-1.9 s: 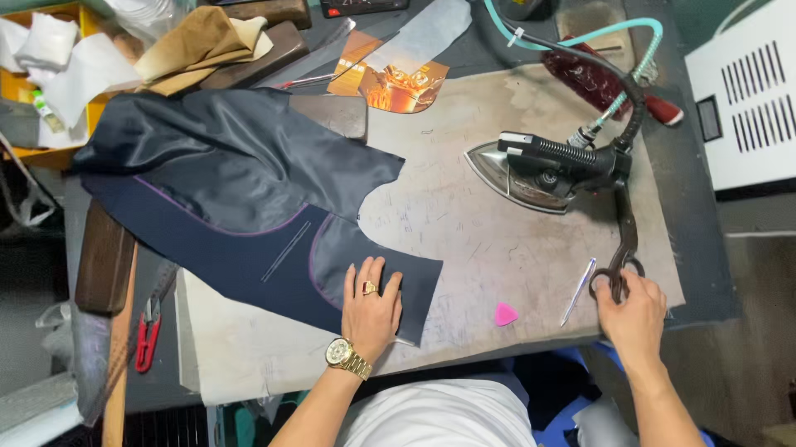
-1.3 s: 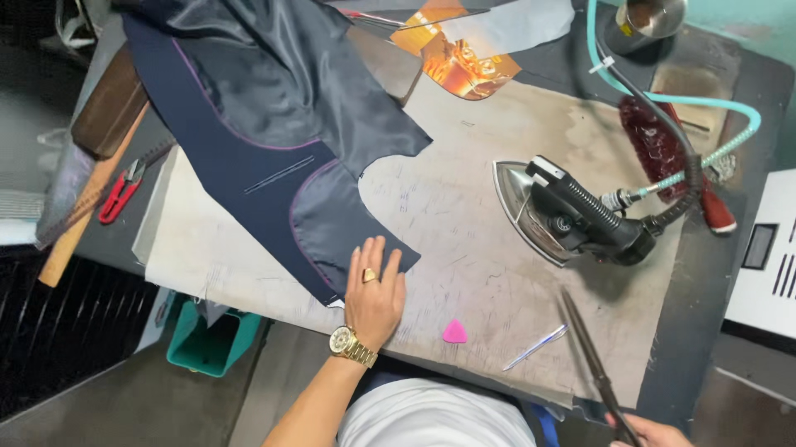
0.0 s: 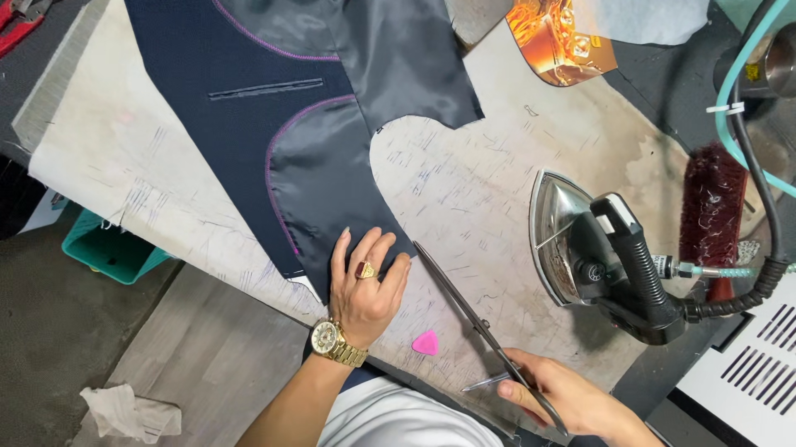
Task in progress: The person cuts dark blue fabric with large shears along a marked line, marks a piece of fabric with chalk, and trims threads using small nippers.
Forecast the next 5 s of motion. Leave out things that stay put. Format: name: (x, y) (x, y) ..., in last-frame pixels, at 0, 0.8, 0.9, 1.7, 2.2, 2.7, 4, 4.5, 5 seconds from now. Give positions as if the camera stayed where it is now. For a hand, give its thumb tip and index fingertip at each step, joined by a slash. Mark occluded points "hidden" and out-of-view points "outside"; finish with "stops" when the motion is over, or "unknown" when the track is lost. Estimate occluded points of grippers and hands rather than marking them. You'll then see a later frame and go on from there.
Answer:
large tailor's shears: (483, 329) (472, 322) (472, 321) (469, 322) (467, 313) (459, 309) (456, 311) (450, 302) (441, 296)
navy lined jacket panel: (305, 118) (306, 130) (306, 131) (307, 130) (305, 131) stops
right hand: (496, 387)/(486, 377) (483, 379)/(483, 373) (482, 379)/(481, 373) (476, 380)/(483, 380) (479, 372)/(476, 365) (464, 369)/(471, 365) (460, 372)/(471, 371) (458, 365)/(461, 359) (440, 357)/(442, 341)

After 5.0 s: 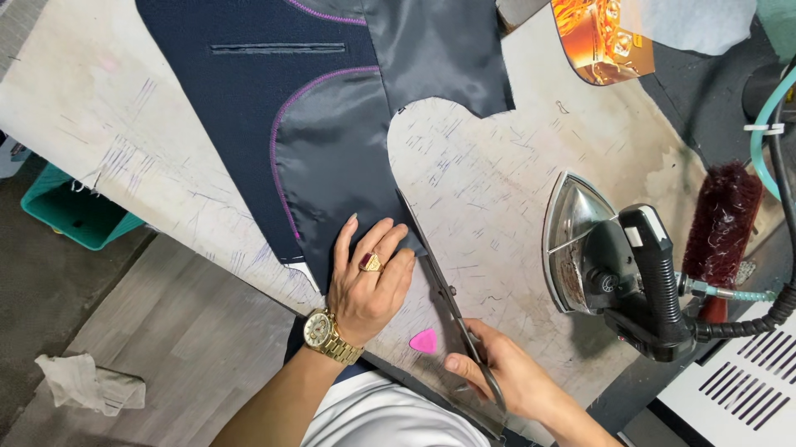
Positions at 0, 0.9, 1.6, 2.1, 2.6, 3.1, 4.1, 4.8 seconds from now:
large tailor's shears: (448, 294) (440, 283) (433, 284) (432, 277) (427, 278) (548, 342) (639, 370) (639, 396)
navy lined jacket panel: (321, 106) (319, 104) (318, 102) (319, 103) (318, 99) (322, 27) outside outside
left hand: (411, 252)/(409, 255) (407, 256)/(406, 254) (405, 255)/(404, 254) (397, 259)/(398, 253) (397, 258)/(396, 252) (323, 233)/(315, 219) outside (173, 97)/(151, 42)
right hand: (444, 359)/(443, 341) (434, 347)/(440, 340) (421, 348)/(433, 345) (421, 341)/(435, 343) (409, 339)/(420, 333) (512, 378)/(526, 341) (572, 388)/(585, 392) (715, 333)/(727, 326)

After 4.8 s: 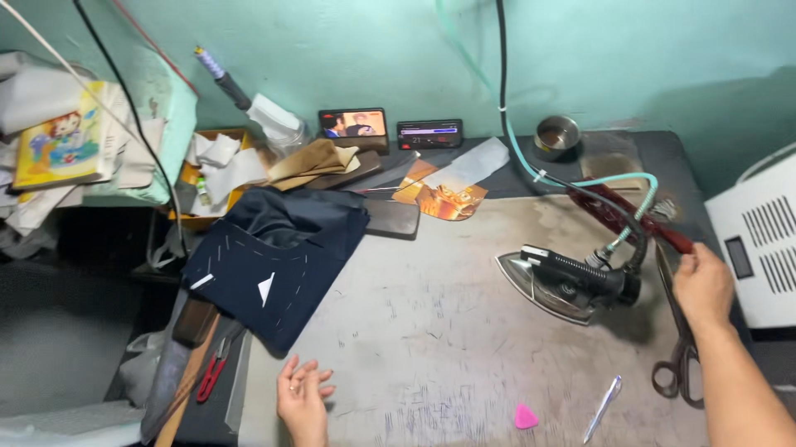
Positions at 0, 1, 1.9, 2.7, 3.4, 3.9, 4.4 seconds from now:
dark red clothes brush: (622, 217) (456, 340) (472, 326) (406, 320) (311, 366) (238, 384) (238, 384)
pink triangular tailor's chalk: (525, 417) hidden (666, 433) (736, 404) stops
blue and white pen: (602, 409) (602, 409) (602, 409) (602, 409) (620, 399) hidden hidden
steam iron with black handle: (566, 282) (566, 282) (566, 282) (566, 282) (566, 282) (566, 282) (571, 262)
left hand: (312, 372)/(296, 357) (452, 398)/(459, 377) (418, 351)/(445, 331) (372, 371)/(384, 341) (332, 415)/(312, 398) (217, 378)/(218, 367) (209, 262)/(208, 287)
right hand: (685, 259)/(690, 250) (504, 421)/(503, 415) (658, 426)/(648, 432) (732, 397)/(757, 397) (616, 378)/(615, 374) (588, 292)/(593, 291) (568, 257)/(584, 241)

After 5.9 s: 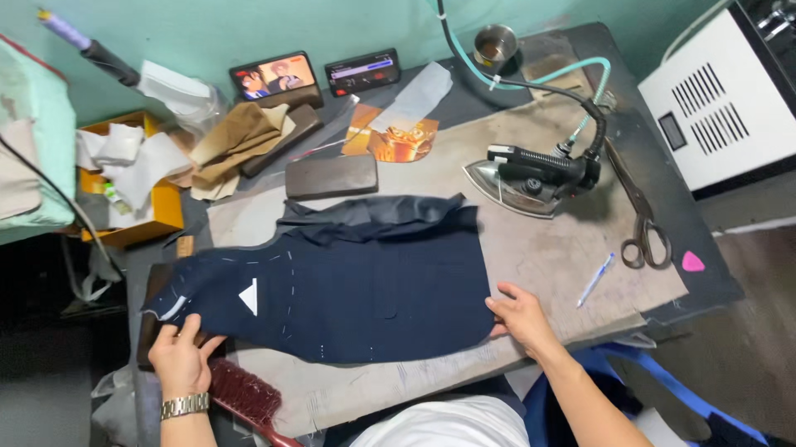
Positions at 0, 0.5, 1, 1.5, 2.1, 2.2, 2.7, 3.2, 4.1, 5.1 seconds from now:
navy lined jacket panel: (342, 286) (335, 299) (335, 286) (329, 296) (337, 296) (340, 293) (365, 296) (360, 297) (359, 295) (356, 290)
left hand: (193, 317)/(185, 330) (236, 321)/(220, 302) (284, 364)/(282, 345) (340, 400)/(333, 364) (347, 306)/(350, 297) (347, 271)/(350, 264) (303, 236)/(301, 221) (305, 212)/(308, 219) (350, 225)/(347, 229) (378, 227)/(376, 232)
right hand: (488, 298)/(496, 288) (424, 342)/(424, 335) (476, 290)/(494, 273) (475, 363)/(463, 341) (425, 326)/(426, 313) (417, 308)/(418, 300) (404, 269)/(417, 246) (406, 270)/(418, 249) (410, 266)/(423, 246) (411, 266)/(424, 246)

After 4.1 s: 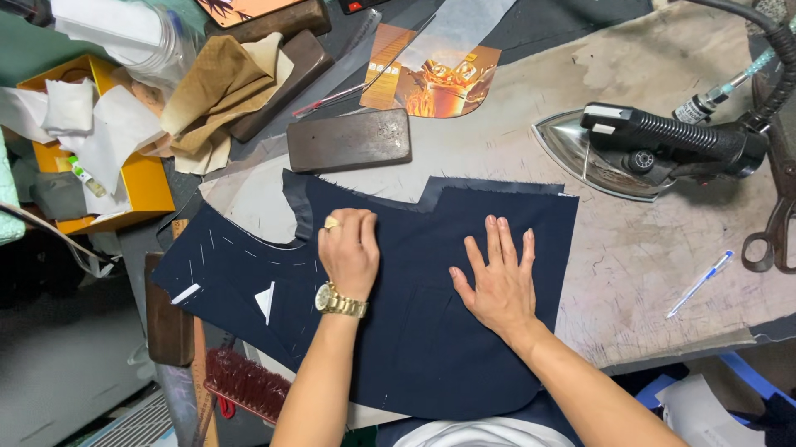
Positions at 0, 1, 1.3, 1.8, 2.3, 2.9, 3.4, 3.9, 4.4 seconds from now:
navy lined jacket panel: (386, 298) (381, 293) (383, 289) (382, 286) (382, 289) (382, 291) (388, 301) (395, 317) (422, 328)
left hand: (371, 212)/(367, 218) (409, 217)/(405, 223) (386, 202)/(386, 211) (390, 207)/(392, 215) (383, 205)/(385, 216) (364, 210)/(370, 218) (340, 321)/(336, 322) unknown
right hand: (450, 266)/(467, 237) (452, 265)/(468, 238) (452, 266)/(469, 237) (453, 267)/(469, 237) (452, 267)/(468, 237) (452, 267)/(467, 237) (454, 272)/(470, 239) (455, 286)/(464, 254) (500, 362)/(510, 335)

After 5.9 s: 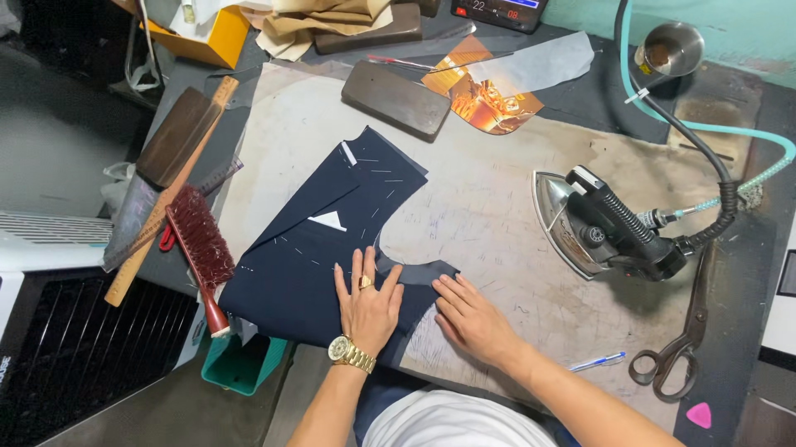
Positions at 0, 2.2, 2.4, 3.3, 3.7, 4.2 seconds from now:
large tailor's shears: (694, 325) (646, 368) (501, 364) (421, 343) (439, 329) (557, 363)
right hand: (433, 315)/(436, 299) (609, 402)/(607, 399) (492, 415)/(489, 411) (411, 389)/(411, 389) (440, 375)/(466, 378) (521, 381)/(527, 372)

